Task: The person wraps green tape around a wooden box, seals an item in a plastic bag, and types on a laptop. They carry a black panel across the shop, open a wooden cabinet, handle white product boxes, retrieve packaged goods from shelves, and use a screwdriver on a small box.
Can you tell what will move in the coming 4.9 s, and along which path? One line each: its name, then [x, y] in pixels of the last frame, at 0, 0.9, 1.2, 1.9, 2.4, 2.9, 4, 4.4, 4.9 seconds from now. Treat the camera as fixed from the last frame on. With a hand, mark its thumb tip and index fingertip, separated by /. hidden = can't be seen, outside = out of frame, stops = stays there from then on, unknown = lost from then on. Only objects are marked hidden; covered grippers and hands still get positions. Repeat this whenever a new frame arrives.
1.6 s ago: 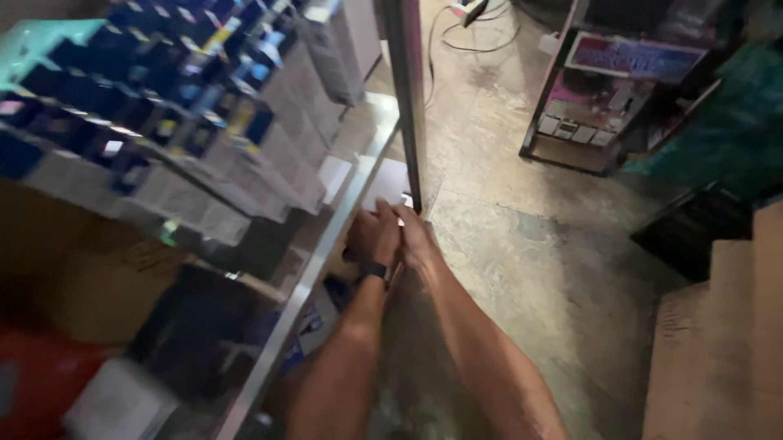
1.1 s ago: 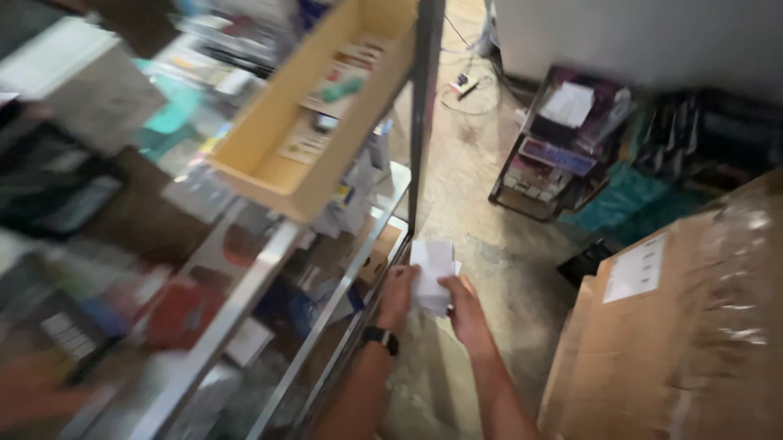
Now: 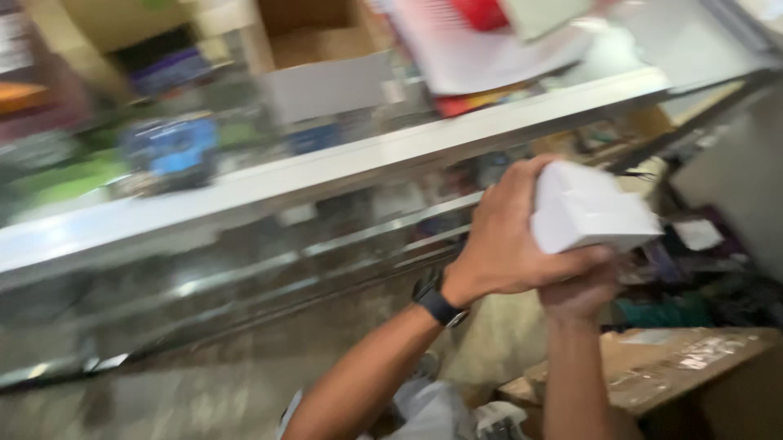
small white box: [565, 214] [4, 173] outside outside outside outside outside outside outside
small white box: [602, 205] outside outside outside outside outside outside outside outside
left hand: [593, 261]/[548, 164] outside outside unknown
right hand: [620, 247]/[589, 195] [109, 208]/[66, 87] outside outside unknown

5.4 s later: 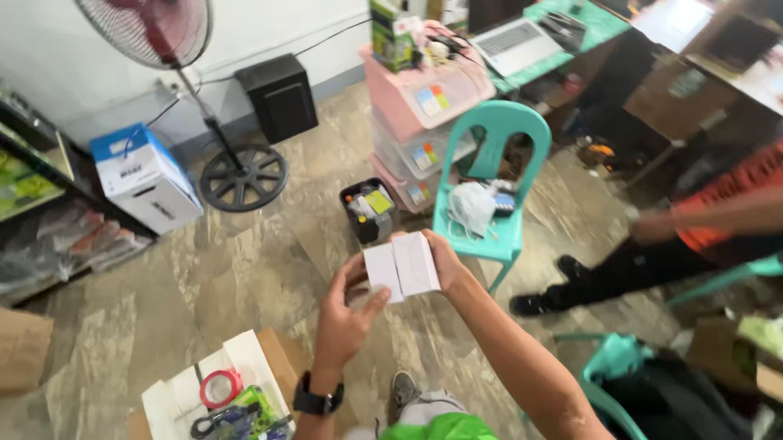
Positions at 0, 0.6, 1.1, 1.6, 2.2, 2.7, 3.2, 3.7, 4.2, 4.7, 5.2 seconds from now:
small white box: [383, 274] [267, 130] [303, 65] outside outside outside outside outside outside outside outside
small white box: [415, 264] [295, 134] [306, 44] outside outside outside outside outside outside outside outside
left hand: [387, 290]/[367, 254] [269, 142]/[265, 137] [287, 66]/[299, 74] outside outside outside outside outside outside outside outside
right hand: [414, 233]/[391, 238] [315, 126]/[307, 127] [322, 61]/[325, 63] outside outside outside outside outside outside outside outside

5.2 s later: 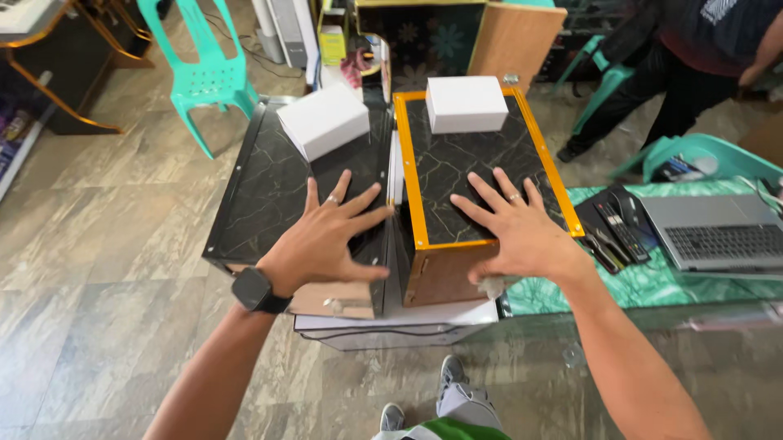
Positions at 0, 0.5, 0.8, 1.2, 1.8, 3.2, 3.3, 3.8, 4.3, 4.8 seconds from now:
left hand: [384, 280]/[390, 208] [414, 268]/[408, 193] [412, 256]/[413, 206] [453, 263]/[443, 207] [726, 334]/[732, 309] outside outside outside outside outside
right hand: [475, 283]/[455, 198] [459, 256]/[448, 191] [456, 261]/[445, 197] [476, 235]/[492, 198] [758, 353]/[781, 324] outside outside outside outside outside

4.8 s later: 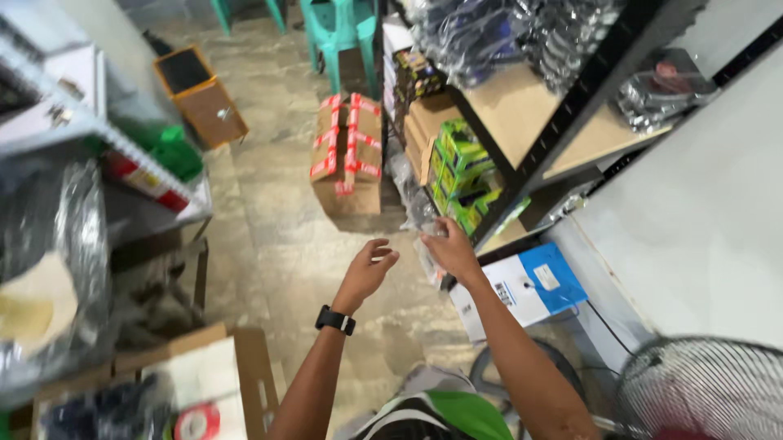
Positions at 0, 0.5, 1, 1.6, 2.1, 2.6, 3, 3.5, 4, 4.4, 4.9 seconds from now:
green product box: hidden hidden [474, 223] [469, 208] [476, 199] [467, 199] [423, 266] outside outside outside outside
green product box: hidden hidden [497, 247] [493, 243] [495, 236] [487, 230] [463, 268] outside outside outside outside
left hand: [394, 256]/[386, 243] [458, 201]/[450, 161] [483, 202]/[485, 173] [450, 231]/[477, 202] [474, 210]/[478, 207] [475, 212]/[483, 201] [463, 269]/[474, 263] outside outside outside outside
right hand: [424, 236]/[437, 219] [456, 233]/[463, 222] [456, 236]/[468, 244] [467, 228]/[502, 223] [482, 227]/[495, 222] [450, 227]/[476, 236] [441, 261]/[485, 271] outside outside outside outside

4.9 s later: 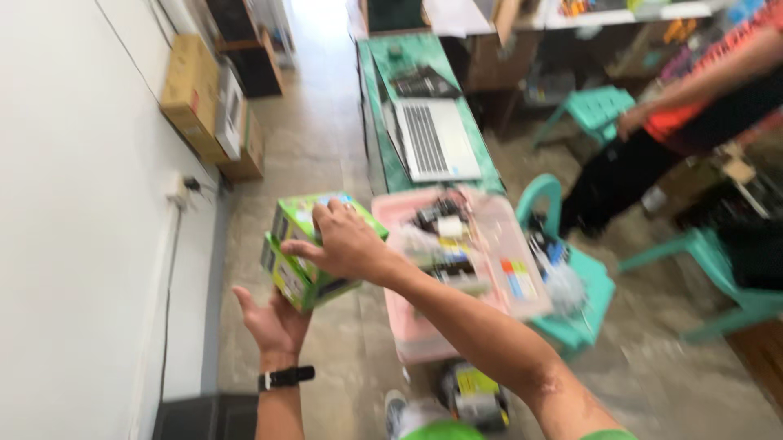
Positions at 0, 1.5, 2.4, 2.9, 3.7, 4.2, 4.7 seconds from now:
green product box: [300, 279] [304, 46] outside outside outside outside outside
green product box: [328, 235] outside outside outside outside outside outside
left hand: [231, 288]/[291, 258] [299, 61]/[320, 62] outside outside outside outside outside
right hand: [286, 248]/[319, 218] [291, 38]/[296, 1] outside outside outside outside outside

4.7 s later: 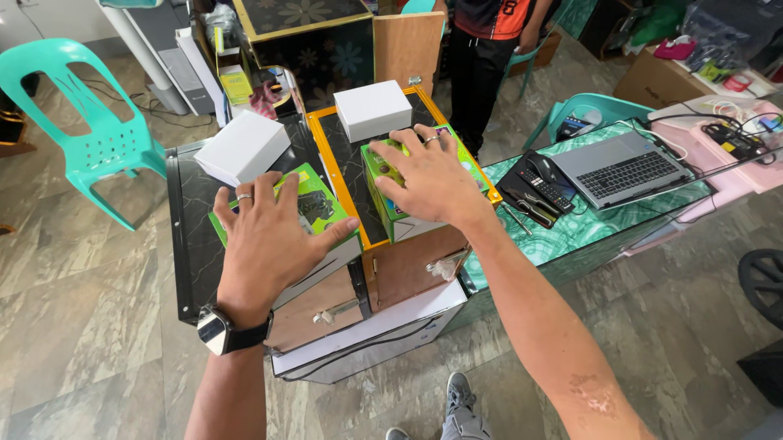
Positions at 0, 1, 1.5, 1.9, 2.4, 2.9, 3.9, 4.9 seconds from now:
black-handled pliers: [531, 205] [531, 205] [531, 205] [531, 205] [531, 205] [531, 205] [531, 205] [515, 218]
thin metal screwdriver: [515, 220] [515, 220] [515, 220] [515, 220] [515, 220] [515, 220] [515, 220] [481, 251]
left hand: [354, 226]/[291, 174] [321, 221]/[286, 199] [437, 202]/[413, 169] [594, 211]/[592, 180] [725, 250]/[723, 229] [754, 219]/[751, 203] [544, 283]/[526, 265] [495, 281]/[475, 262]
right hand: [381, 183]/[376, 145] [361, 185]/[377, 138] [458, 176]/[470, 151] [586, 238]/[583, 222] [711, 268]/[711, 254] [746, 222]/[742, 208] [551, 304]/[540, 287] [498, 252]/[499, 250]

